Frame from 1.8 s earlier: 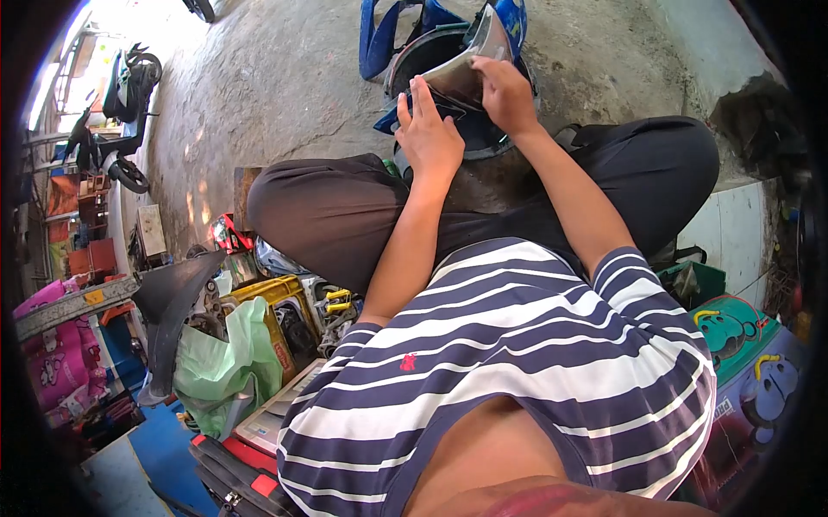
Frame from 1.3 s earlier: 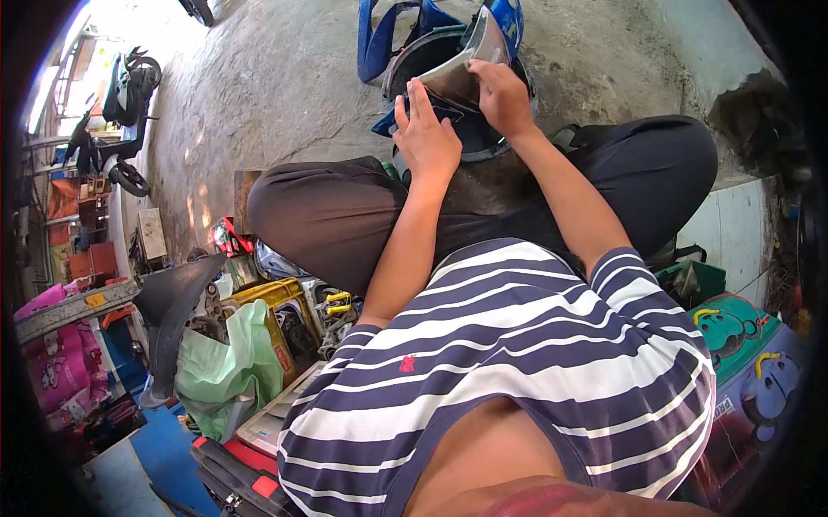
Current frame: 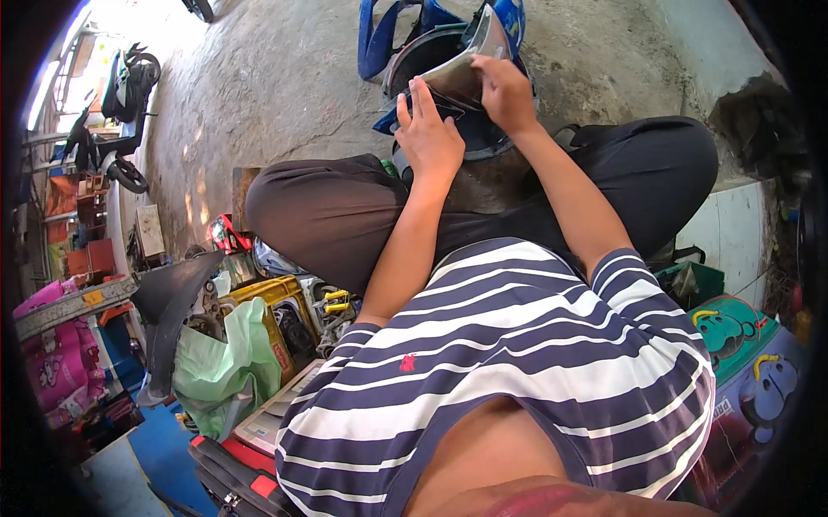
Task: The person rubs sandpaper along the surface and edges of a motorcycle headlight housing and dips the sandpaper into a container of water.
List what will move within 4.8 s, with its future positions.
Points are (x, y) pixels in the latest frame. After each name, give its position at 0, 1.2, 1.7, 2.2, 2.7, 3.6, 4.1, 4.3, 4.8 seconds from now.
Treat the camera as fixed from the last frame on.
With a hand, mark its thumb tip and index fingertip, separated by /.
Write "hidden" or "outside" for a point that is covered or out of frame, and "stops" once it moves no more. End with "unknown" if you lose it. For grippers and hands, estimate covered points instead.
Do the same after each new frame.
reddish-brown sandpaper piece: (476, 61) (536, 76) (507, 105) (509, 108) (504, 107) (512, 108) (539, 66) stops
left hand: (448, 122)/(415, 79) (463, 115)/(433, 78) (475, 119)/(475, 103) (478, 118)/(476, 102) (482, 119)/(479, 109) (496, 131)/(482, 100) (498, 133)/(475, 103) (502, 134)/(481, 106) (501, 136)/(482, 110)
right hand: (484, 70)/(475, 60) (537, 68)/(538, 49) (509, 99)/(500, 73) (509, 98)/(502, 73) (505, 99)/(505, 74) (512, 105)/(506, 86) (544, 67)/(540, 56) (545, 67)/(538, 58) (537, 65)/(535, 50)

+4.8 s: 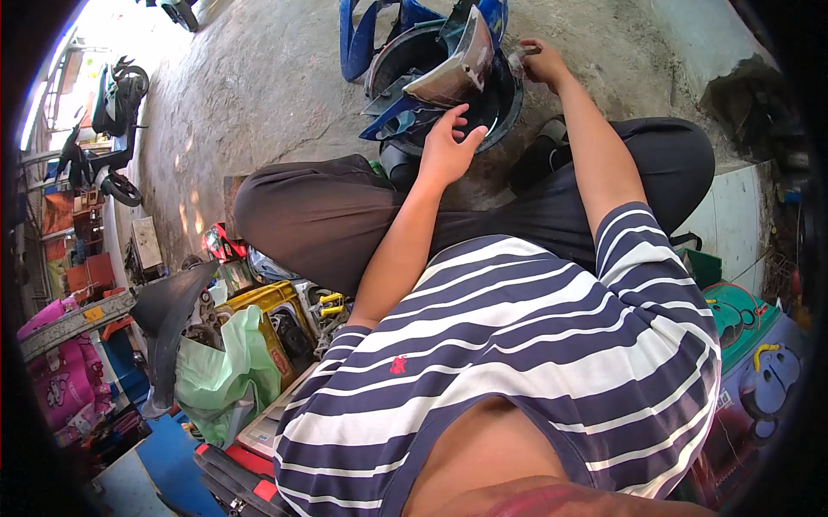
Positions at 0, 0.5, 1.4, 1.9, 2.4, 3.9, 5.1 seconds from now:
blue motorcycle headlight housing with clear lens: (453, 72) (453, 72) (453, 72) (453, 72) (453, 72) (435, 58) (438, 59)
left hand: (484, 132)/(463, 106) (485, 134)/(465, 107) (486, 136)/(467, 108) (487, 138)/(468, 109) (481, 134)/(462, 107) (379, 78)/(357, 73) (385, 83)/(365, 78)
right hand: (519, 58)/(516, 42) (512, 53)/(515, 45) (511, 57)/(507, 33) (510, 58)/(519, 30) (512, 53)/(520, 29) (469, 123)/(469, 117) (452, 6)/outside

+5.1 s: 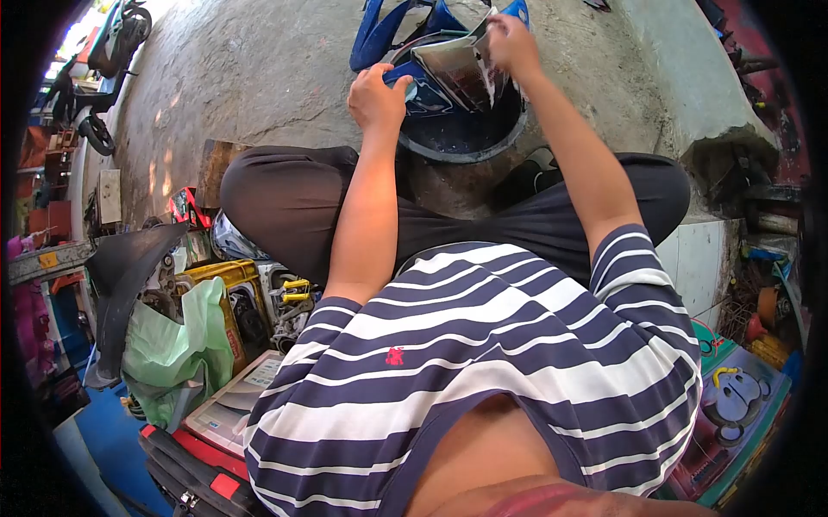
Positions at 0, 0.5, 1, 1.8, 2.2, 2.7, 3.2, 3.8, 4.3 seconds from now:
right hand: (490, 24)/(488, 17) (467, 105)/(498, 67) (469, 146)/(469, 143) (522, 68)/(513, 70) (517, 99)/(514, 103) (461, 150)/(461, 149) (520, 81)/(511, 79) (488, 149)/(486, 145) (454, 120)/(453, 129)

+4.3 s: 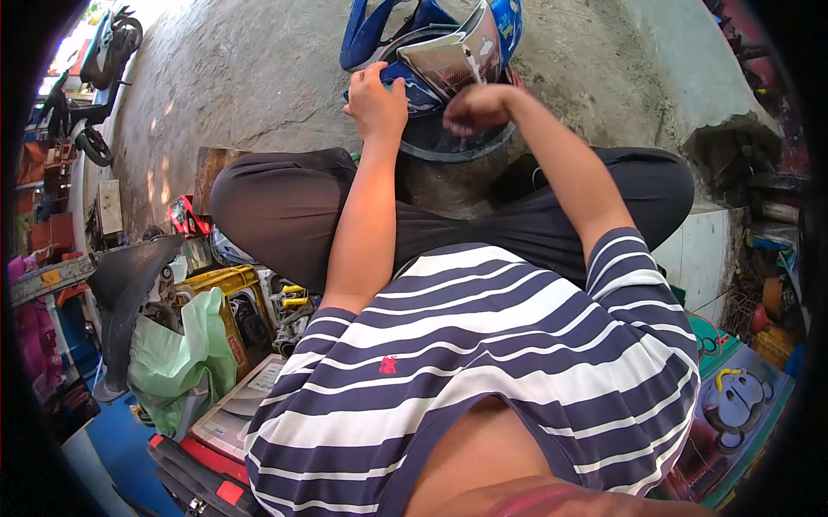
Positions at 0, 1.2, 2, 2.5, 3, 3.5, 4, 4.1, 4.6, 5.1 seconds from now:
left hand: (399, 81)/(383, 66) (402, 82)/(386, 65) (416, 87)/(389, 65) (426, 100)/(393, 63) (426, 95)/(392, 59) (436, 102)/(393, 59) (432, 101)/(394, 60) (431, 100)/(395, 60) stops
right hand: (445, 117)/(444, 126) (440, 118)/(448, 128) (468, 98)/(491, 65) (454, 137)/(460, 131) (448, 92)/(457, 104) (489, 23)/(493, 31) (452, 144)/(455, 139) (441, 140)/(447, 142) (446, 71)/(446, 85) (477, 10)/(472, 9)

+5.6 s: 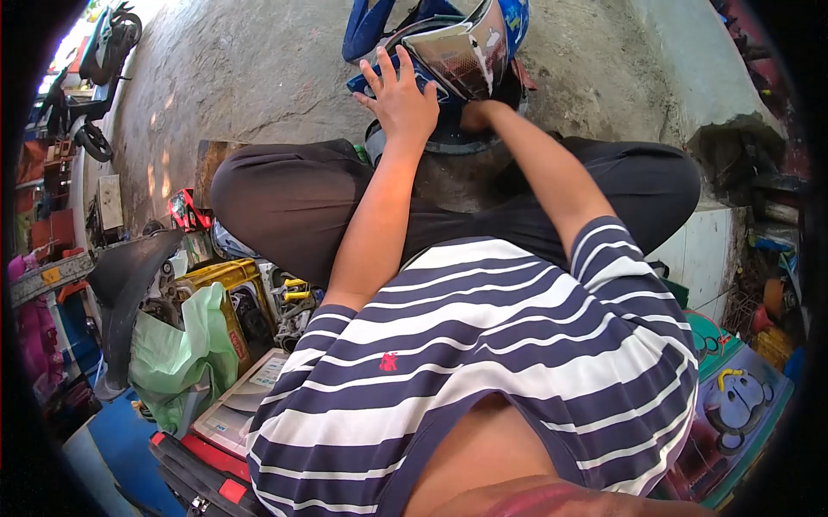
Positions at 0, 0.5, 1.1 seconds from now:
right hand: (467, 133)/(469, 132) (456, 105)/(460, 116) (470, 29)/(473, 4)

